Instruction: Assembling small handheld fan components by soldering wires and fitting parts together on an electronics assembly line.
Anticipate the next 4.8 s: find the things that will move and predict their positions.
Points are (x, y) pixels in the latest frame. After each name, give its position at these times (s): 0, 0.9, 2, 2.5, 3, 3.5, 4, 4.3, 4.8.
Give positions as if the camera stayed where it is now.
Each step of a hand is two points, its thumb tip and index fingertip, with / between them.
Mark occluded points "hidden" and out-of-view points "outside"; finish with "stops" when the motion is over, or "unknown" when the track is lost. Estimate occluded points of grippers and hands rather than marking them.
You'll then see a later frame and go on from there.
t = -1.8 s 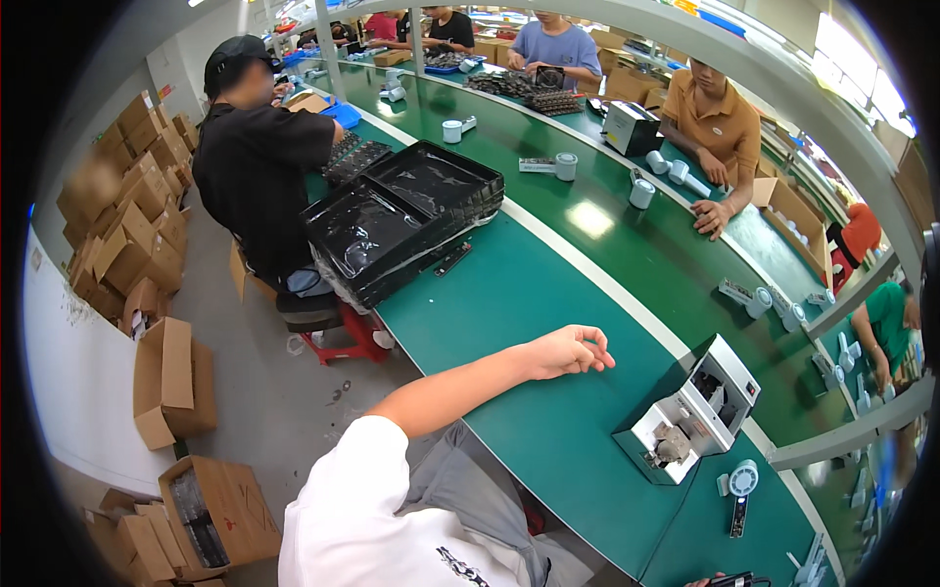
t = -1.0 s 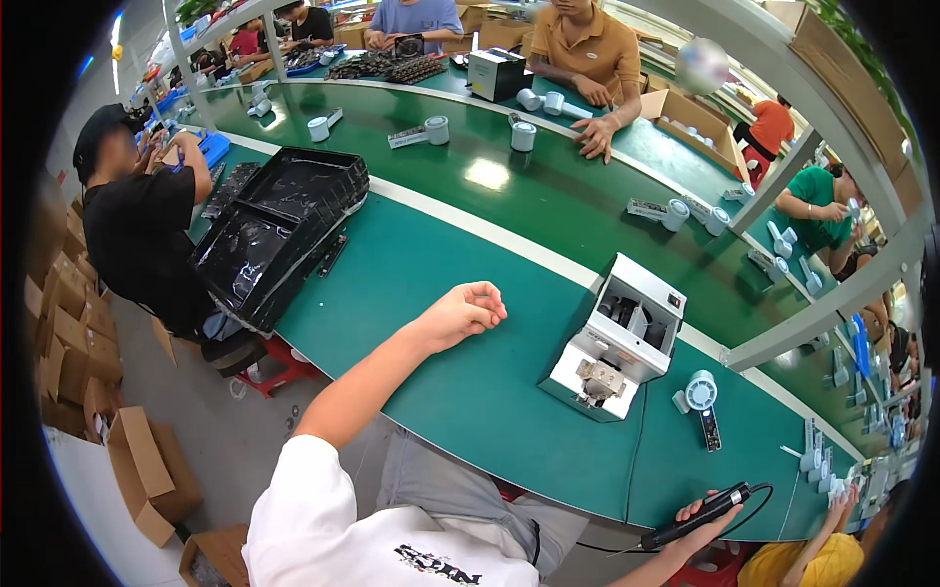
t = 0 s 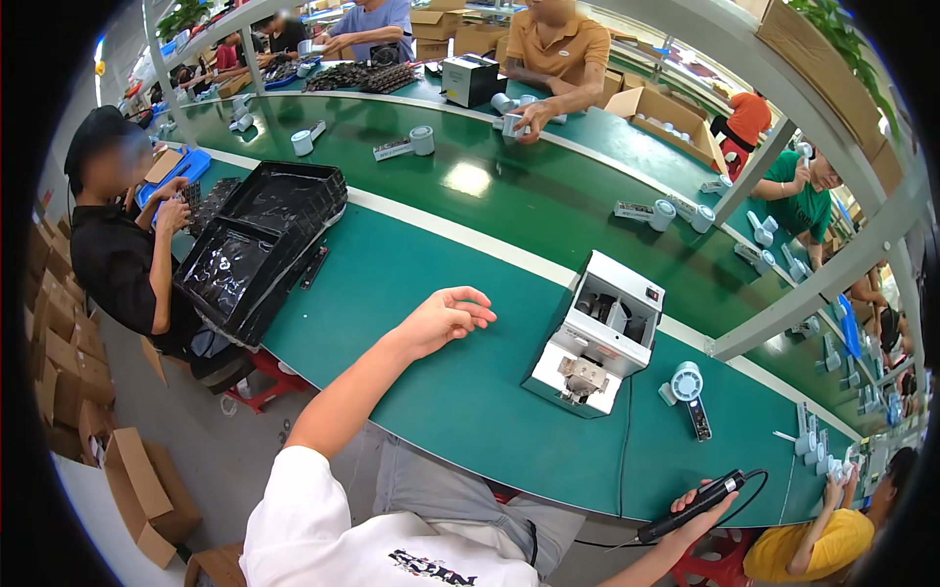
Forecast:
light blue handheld fan: (411, 144) (411, 144) (411, 144) (411, 144) (411, 144) (447, 155) (453, 209) (469, 381) (488, 403)

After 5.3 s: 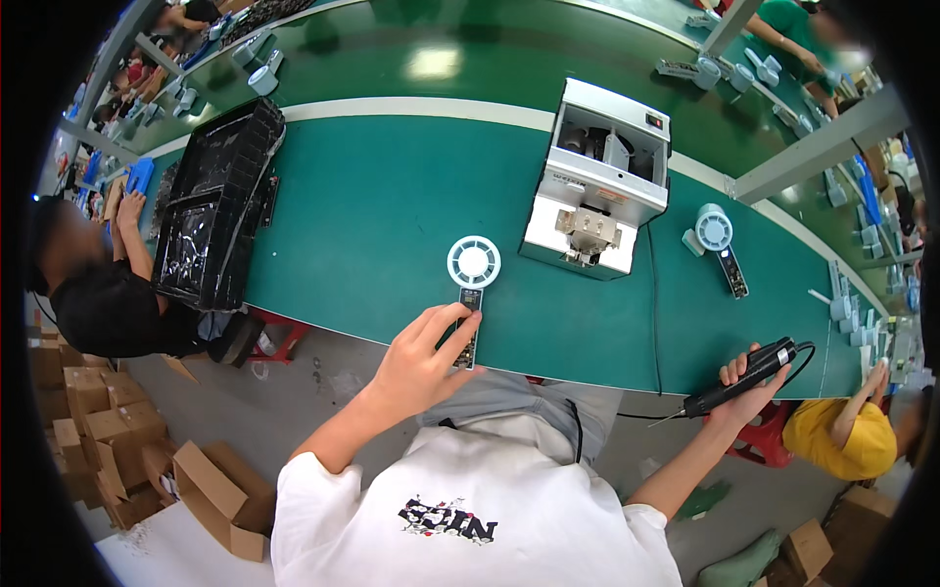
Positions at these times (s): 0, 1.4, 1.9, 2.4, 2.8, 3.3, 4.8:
light blue handheld fan: (472, 289) (444, 289) (432, 291) (429, 291) (429, 288) (403, 293) (411, 301)
black corded electric screwdriver: (740, 379) (682, 165) (572, 207) (551, 218) (549, 227) (588, 288) (592, 310)
left hand: (475, 366)/(483, 318) (523, 348)/(496, 314) (526, 348)/(501, 312) (526, 347)/(501, 313) (527, 347)/(502, 314) (501, 334)/(480, 318) (494, 332)/(493, 320)
right hand: (792, 364)/(757, 346) (809, 176)/(665, 121) (707, 232)/(539, 153) (668, 257)/(521, 167) (685, 262)/(529, 157) (767, 360)/(573, 198) (762, 382)/(577, 227)

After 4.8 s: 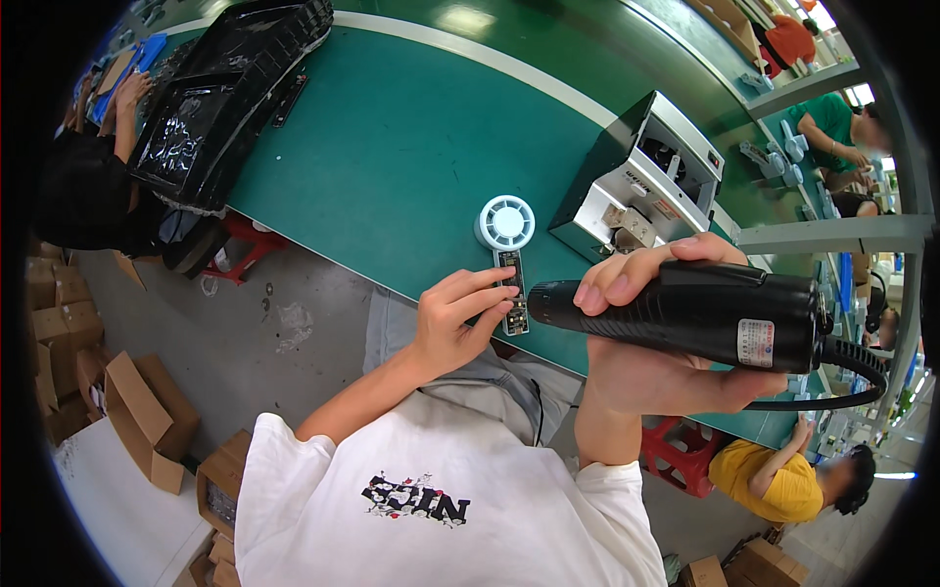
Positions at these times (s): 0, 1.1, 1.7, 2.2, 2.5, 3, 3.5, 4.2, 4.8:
black corded electric screwdriver: (680, 311) (668, 234) (658, 224) (657, 236) (652, 250) (776, 225) (723, 323) (680, 362) (691, 351)
left hand: (507, 302)/(511, 290) (524, 329)/(518, 286) (524, 328)/(521, 284) (524, 329)/(518, 292) (521, 329)/(520, 288) (539, 321)/(538, 280) (542, 320)/(547, 278) stops
right hand: (789, 398)/(691, 238) (783, 312)/(666, 164) (768, 292)/(641, 155) (756, 337)/(647, 177) (728, 371)/(627, 190) (866, 287)/(775, 164) (806, 406)/(742, 265) (734, 475)/(694, 313) (773, 436)/(705, 293)

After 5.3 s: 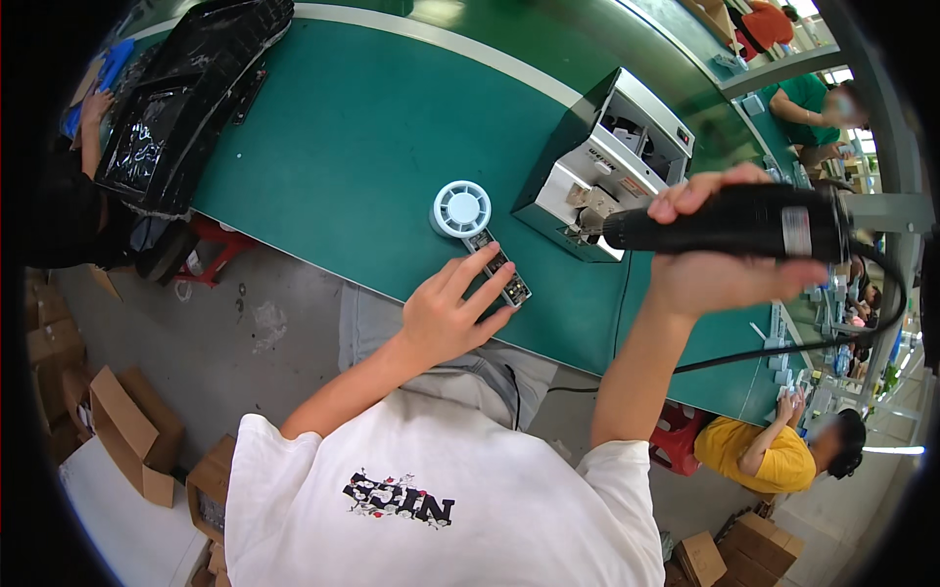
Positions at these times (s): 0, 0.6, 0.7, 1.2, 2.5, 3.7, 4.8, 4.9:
light blue handheld fan: (474, 238) (475, 238) (475, 238) (475, 237) (499, 267) (513, 276) stops
black corded electric screwdriver: (727, 223) (672, 314) (672, 314) (669, 313) (723, 219) (658, 313) (661, 295) (697, 329)
left hand: (506, 303)/(510, 269) (507, 303)/(512, 269) (507, 303)/(512, 269) (505, 304)/(511, 269) (481, 273)/(481, 200) (495, 288)/(487, 216) stops
right hand: (829, 302)/(730, 166) (757, 395)/(690, 258) (757, 396)/(691, 259) (754, 399)/(689, 260) (820, 272)/(719, 166) (713, 441)/(656, 251) (744, 372)/(650, 218) (775, 397)/(714, 255)

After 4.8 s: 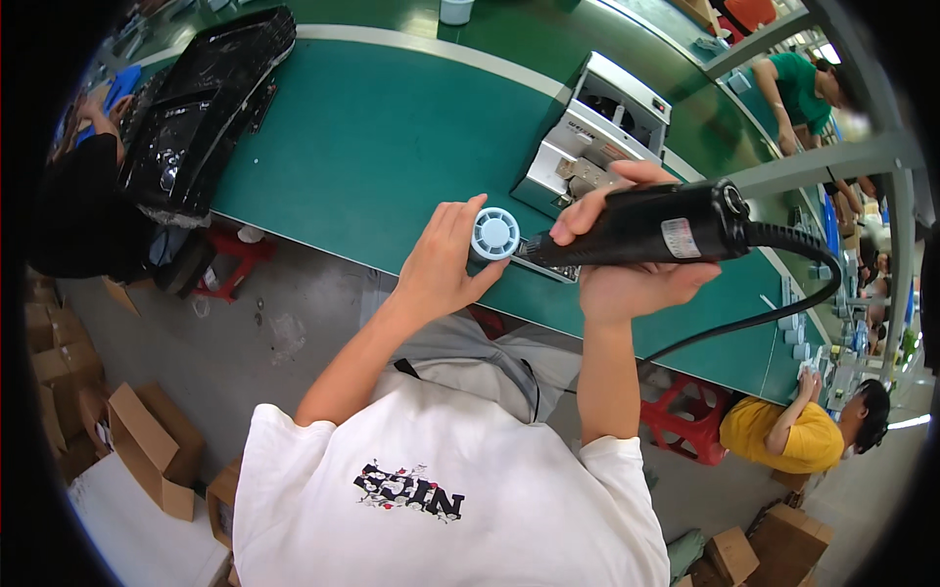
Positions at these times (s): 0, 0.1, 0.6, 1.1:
light blue handheld fan: (514, 247) (515, 246) (426, 146) outside
black corded electric screwdriver: (640, 227) (685, 262) (665, 360) (652, 353)
left hand: (499, 259)/(484, 196) (501, 259)/(486, 194) (437, 137)/(397, 75) outside
right hand: (735, 288)/(623, 165) (777, 320)/(689, 191) (717, 358)/(680, 334) (695, 350)/(660, 335)

